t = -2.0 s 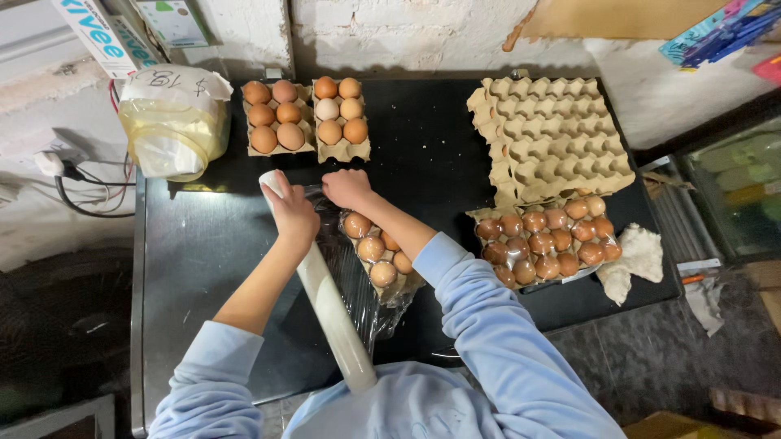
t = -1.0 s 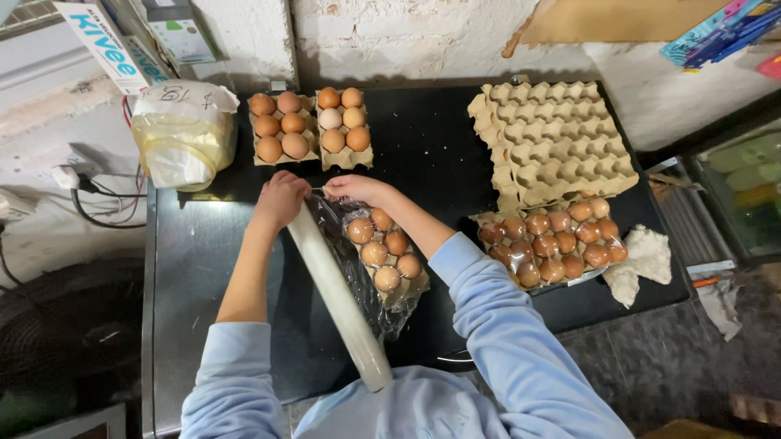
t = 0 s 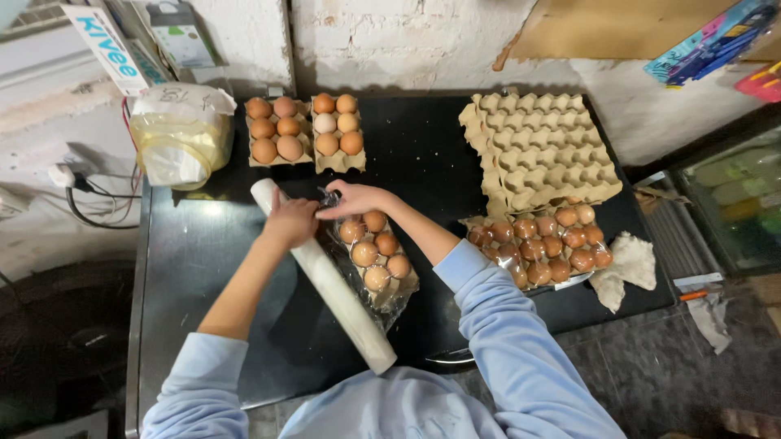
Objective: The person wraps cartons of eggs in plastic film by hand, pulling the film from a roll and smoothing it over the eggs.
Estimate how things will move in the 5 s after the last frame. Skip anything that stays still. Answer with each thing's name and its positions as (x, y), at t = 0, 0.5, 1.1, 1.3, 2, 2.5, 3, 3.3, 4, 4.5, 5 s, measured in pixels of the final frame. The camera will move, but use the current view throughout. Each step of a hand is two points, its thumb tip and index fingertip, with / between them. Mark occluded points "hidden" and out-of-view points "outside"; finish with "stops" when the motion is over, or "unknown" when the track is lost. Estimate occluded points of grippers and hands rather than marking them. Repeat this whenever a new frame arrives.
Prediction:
roll of plastic film: (323, 276) (317, 281) (313, 282) (314, 282) (306, 284) (274, 290) (252, 293) (252, 291) (238, 302) (195, 325) (184, 312)
six-egg carton with clear film: (376, 252) (377, 260) (379, 267) (377, 269) (377, 264) (375, 267) (371, 268) (373, 264) (377, 267) (386, 267) (387, 272)
left hand: (323, 221)/(323, 207) (336, 262)/(307, 228) (325, 268)/(293, 241) (328, 265)/(305, 229) (326, 278)/(311, 254) (294, 287)/(280, 262) (289, 282)/(270, 256) (325, 309)/(313, 289) (305, 330)/(296, 321) (266, 349)/(264, 337) (236, 342)/(238, 334)
right hand: (313, 225)/(324, 198) (332, 225)/(333, 220) (347, 228)/(350, 226) (333, 233)/(347, 222) (344, 263)/(341, 244) (343, 259)/(346, 243) (326, 273)/(332, 245) (329, 298)/(317, 278) (344, 310)/(343, 289) (351, 310)/(350, 287) (347, 317)/(349, 294)

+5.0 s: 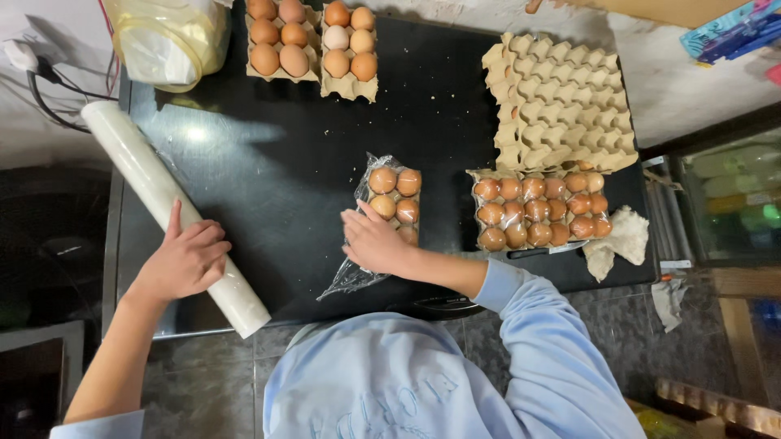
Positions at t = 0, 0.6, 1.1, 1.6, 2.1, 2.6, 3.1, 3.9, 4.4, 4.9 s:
roll of plastic film: (174, 219) (206, 197) (206, 197) (206, 197) (206, 197) (227, 201) (263, 197) (256, 203) stops
six-egg carton with clear film: (390, 213) (391, 221) (394, 219) (401, 214) stops
left hand: (226, 265)/(228, 257) (356, 256)/(343, 249) (347, 249)/(344, 244) (381, 275)/(369, 256) (368, 265)/(364, 248) (251, 241)/(213, 233) (286, 234)/(240, 204) (407, 269)/(397, 211) (397, 270)/(397, 214) (389, 269)/(396, 214)
right hand: (344, 255)/(347, 232) (363, 219)/(359, 213) (352, 206)/(350, 201) (360, 192)/(363, 188) (397, 157)/(397, 160) (409, 139)/(414, 147) (407, 170)/(412, 176) (411, 142)/(412, 153) (405, 141)/(410, 155) (410, 142)/(412, 146)

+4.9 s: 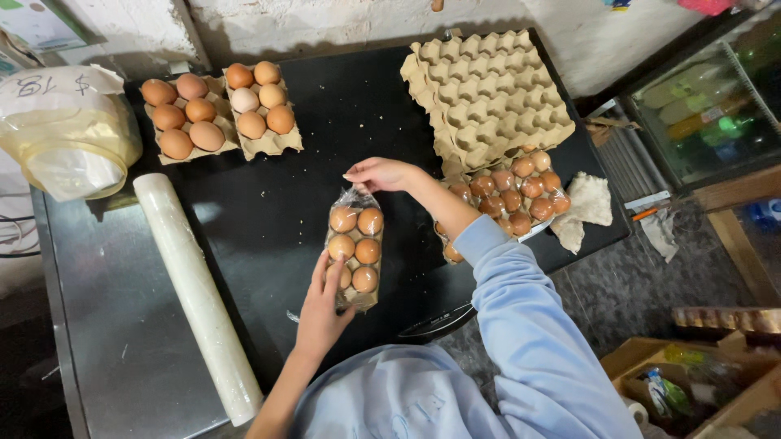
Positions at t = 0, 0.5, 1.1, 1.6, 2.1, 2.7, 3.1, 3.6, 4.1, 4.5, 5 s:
six-egg carton with clear film: (354, 255) (342, 271) (344, 275) (342, 272) (342, 271) (342, 270) (344, 267) (352, 247) (362, 240) (360, 246) (345, 252)
left hand: (355, 316)/(345, 263) (323, 297)/(312, 259) (349, 211)/(335, 219) (347, 185)/(344, 206) (354, 216)/(346, 213) (353, 202)/(341, 218) (345, 174)/(335, 183) (321, 178)/(308, 184) (315, 206)/(315, 202) (312, 222)/(307, 219) (286, 236)/(282, 234)
right hand: (341, 184)/(344, 187) (336, 207)/(331, 195) (333, 256)/(336, 249) (315, 330)/(317, 304) (313, 328)/(316, 303) (311, 329)/(315, 302) (322, 328)/(323, 302) (358, 311)/(353, 292) (419, 275)/(421, 269) (408, 258)/(410, 256) (415, 262)/(423, 251)

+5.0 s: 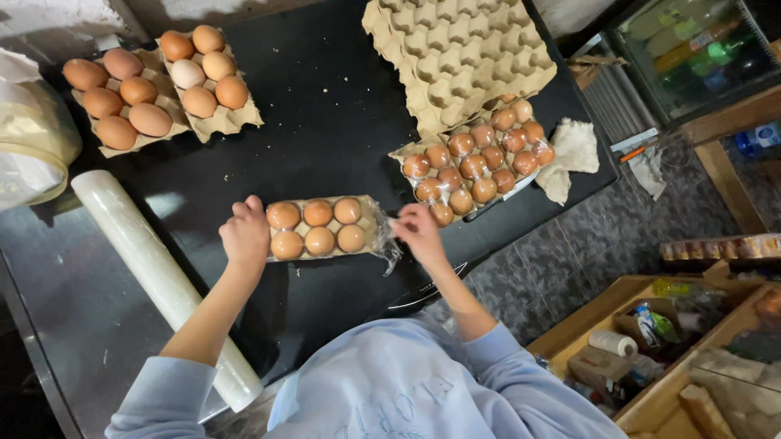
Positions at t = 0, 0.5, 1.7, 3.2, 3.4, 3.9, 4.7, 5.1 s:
left hand: (256, 218)/(251, 216) (248, 222)/(246, 223) (203, 225)/(222, 231) (265, 249)/(246, 240) (262, 257)/(259, 255) (252, 256)/(246, 255) (256, 247)/(254, 252) (234, 256)/(249, 263)
right hand: (395, 232)/(403, 218) (392, 243)/(380, 228) (381, 214)/(387, 204) (358, 239)/(353, 194) (342, 243)/(343, 204) (336, 251)/(339, 214) stops

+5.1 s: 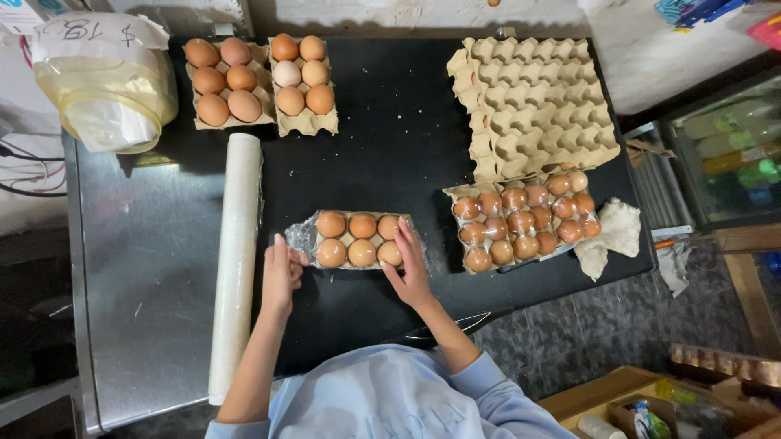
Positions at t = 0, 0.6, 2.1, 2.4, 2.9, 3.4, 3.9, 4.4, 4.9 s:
six-egg carton with clear film: (362, 240) (363, 241) (345, 243) (340, 245) (347, 244) (348, 245) (348, 244) (350, 243) (325, 237)
left hand: (286, 246)/(296, 256) (283, 244)/(279, 254) (309, 247)/(318, 248) (298, 259)/(296, 249) (350, 283)/(328, 231) (340, 288)/(311, 229) (332, 288)/(310, 230) (336, 285)/(311, 230) (322, 283)/(270, 230)
right hand: (382, 268)/(394, 236) (382, 268)/(394, 236) (363, 276)/(395, 228) (362, 274)/(382, 225) (396, 242)/(399, 238) (409, 243)/(411, 244) (413, 238)/(414, 232) (405, 246)/(403, 246) (389, 256)/(389, 234)

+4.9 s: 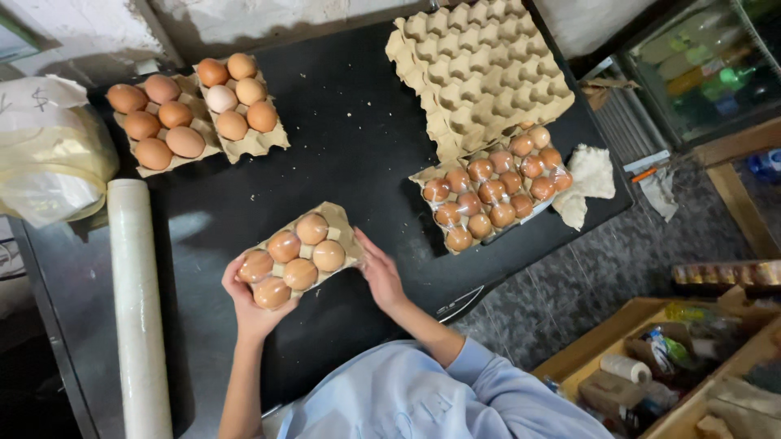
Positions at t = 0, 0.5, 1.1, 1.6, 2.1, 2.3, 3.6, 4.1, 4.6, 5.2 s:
roll of plastic film: (138, 318) (138, 318) (138, 318) (138, 318) (138, 318) (138, 318) (138, 318) (138, 318) (130, 314) (101, 363)
six-egg carton with clear film: (297, 259) (319, 259) (349, 230) (364, 165) (398, 127) (404, 125) (418, 113) (431, 131) stops
left hand: (305, 305)/(238, 266) (346, 290)/(250, 299) (363, 269)/(305, 236) (348, 194)/(335, 156) (378, 138)/(383, 107) (387, 116)/(380, 101) (393, 101)/(385, 92) (284, 259)/(279, 250) (194, 370)/(141, 357) (200, 384)/(162, 378)
right hand: (365, 261)/(360, 240) (354, 247)/(370, 220) (395, 223)/(388, 213) (399, 190)/(404, 186) (408, 167)/(407, 166) (375, 182)/(369, 173) (394, 212)/(391, 212) (351, 247)/(351, 242) (254, 326)/(250, 318) (225, 317)/(211, 299)

